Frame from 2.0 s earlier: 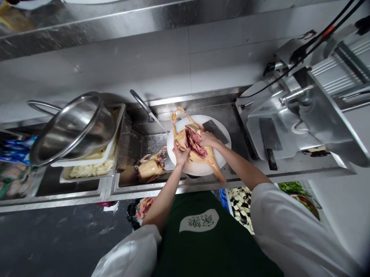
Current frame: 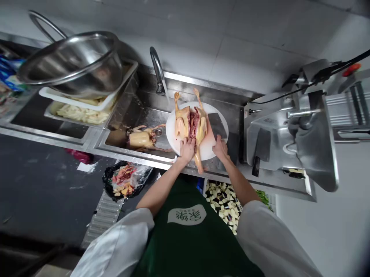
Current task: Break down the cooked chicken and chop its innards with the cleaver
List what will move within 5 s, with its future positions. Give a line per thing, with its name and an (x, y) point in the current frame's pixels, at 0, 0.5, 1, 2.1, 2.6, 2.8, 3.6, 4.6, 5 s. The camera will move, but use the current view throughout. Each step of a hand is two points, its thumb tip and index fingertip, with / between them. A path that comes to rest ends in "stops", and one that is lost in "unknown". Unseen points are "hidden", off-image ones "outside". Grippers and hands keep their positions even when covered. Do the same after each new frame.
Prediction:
steel cleaver: (217, 127) (224, 134) (208, 150) (209, 153) (212, 156) (211, 157) (205, 154) (200, 151) (203, 162)
left hand: (196, 145)/(196, 142) (195, 146)/(194, 143) (194, 147)/(194, 144) (194, 148)/(194, 144) (196, 147)/(194, 142) (194, 149)/(193, 145) (192, 149)/(191, 151) (188, 150)/(185, 152) (188, 150)/(185, 153)
right hand: (216, 146)/(218, 136) (225, 151)/(226, 152) (215, 162)/(217, 162) (213, 162)/(216, 162) (221, 171)/(223, 171) (220, 171)/(222, 173) (213, 169)/(215, 170) (203, 168)/(206, 168) (205, 176)/(208, 176)

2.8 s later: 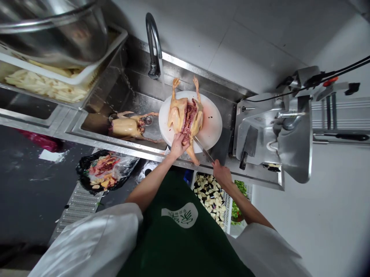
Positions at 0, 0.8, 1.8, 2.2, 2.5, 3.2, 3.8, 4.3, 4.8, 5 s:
steel cleaver: (204, 150) (198, 147) (193, 143) (196, 154) (199, 156) (211, 140) (167, 132) (161, 132) (171, 131) (174, 132)
left hand: (188, 141)/(188, 137) (186, 141)/(185, 144) (182, 142)/(179, 144) (182, 142)/(179, 145) (185, 146)/(186, 142) (164, 153)/(164, 146) (184, 145)/(183, 143) (184, 149)/(183, 151) (181, 147)/(181, 146) (180, 149)/(179, 145)
right hand: (213, 164)/(214, 165) (206, 162)/(207, 163) (196, 161)/(199, 161) (198, 168)/(200, 168) (204, 174)/(205, 174) (219, 156)/(220, 158) (187, 138)/(189, 135) (179, 139)/(181, 135) (186, 139)/(189, 137) (190, 142)/(192, 139)

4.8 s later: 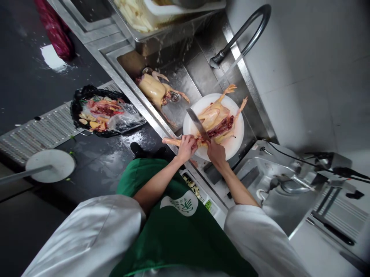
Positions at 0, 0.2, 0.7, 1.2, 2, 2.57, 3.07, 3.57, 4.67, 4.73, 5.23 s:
steel cleaver: (198, 125) (199, 127) (201, 137) (203, 140) (202, 137) (204, 143) (199, 148) (206, 127) (212, 142) (213, 142) (226, 150)
poultry neck: hidden hidden hidden hidden hidden (182, 125) (160, 97) (192, 81) (195, 110) (201, 109) (201, 121)
left hand: (195, 144)/(196, 144) (194, 145)/(196, 142) (195, 144)/(195, 145) (191, 143)/(192, 144) (190, 140)/(189, 136) (178, 123)/(175, 122) (163, 87)/(159, 87) (210, 72)/(201, 72) (195, 109)/(189, 109) (201, 108)/(194, 106) (196, 123)/(194, 114)
right hand: (207, 141)/(210, 141) (208, 146)/(210, 145) (208, 152)/(208, 152) (211, 159)/(212, 158) (209, 157)/(209, 154) (211, 167)/(211, 165) (201, 168)/(200, 169) (202, 146)/(203, 141) (209, 157)/(210, 148) (210, 157)/(211, 148) (221, 163)/(221, 158)

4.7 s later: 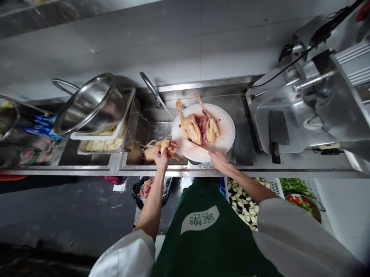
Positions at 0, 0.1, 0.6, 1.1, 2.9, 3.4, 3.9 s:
steel cleaver: (195, 151) (197, 150) (211, 144) (216, 151) (228, 124) (224, 125) (224, 125)
poultry neck: (169, 147) (169, 144) (183, 144) (195, 147) (189, 154) (177, 150) (164, 153)
left hand: (167, 147)/(166, 151) (167, 144)/(164, 148) (181, 149)/(175, 146) (193, 151)/(189, 149) (191, 149)/(193, 148) (174, 145)/(171, 148) (166, 149)/(159, 149)
right hand: (215, 156)/(210, 149) (215, 155)/(210, 148) (230, 149)/(227, 145) (229, 164)/(229, 162) (233, 142)/(239, 138) unknown

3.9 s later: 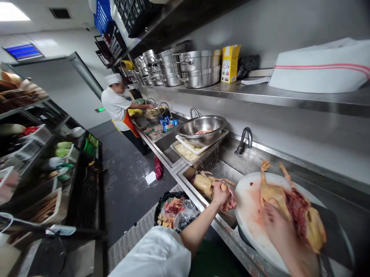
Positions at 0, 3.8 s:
poultry neck: (227, 196) (217, 173)
right hand: (266, 214)/(263, 209) (214, 174)/(214, 178)

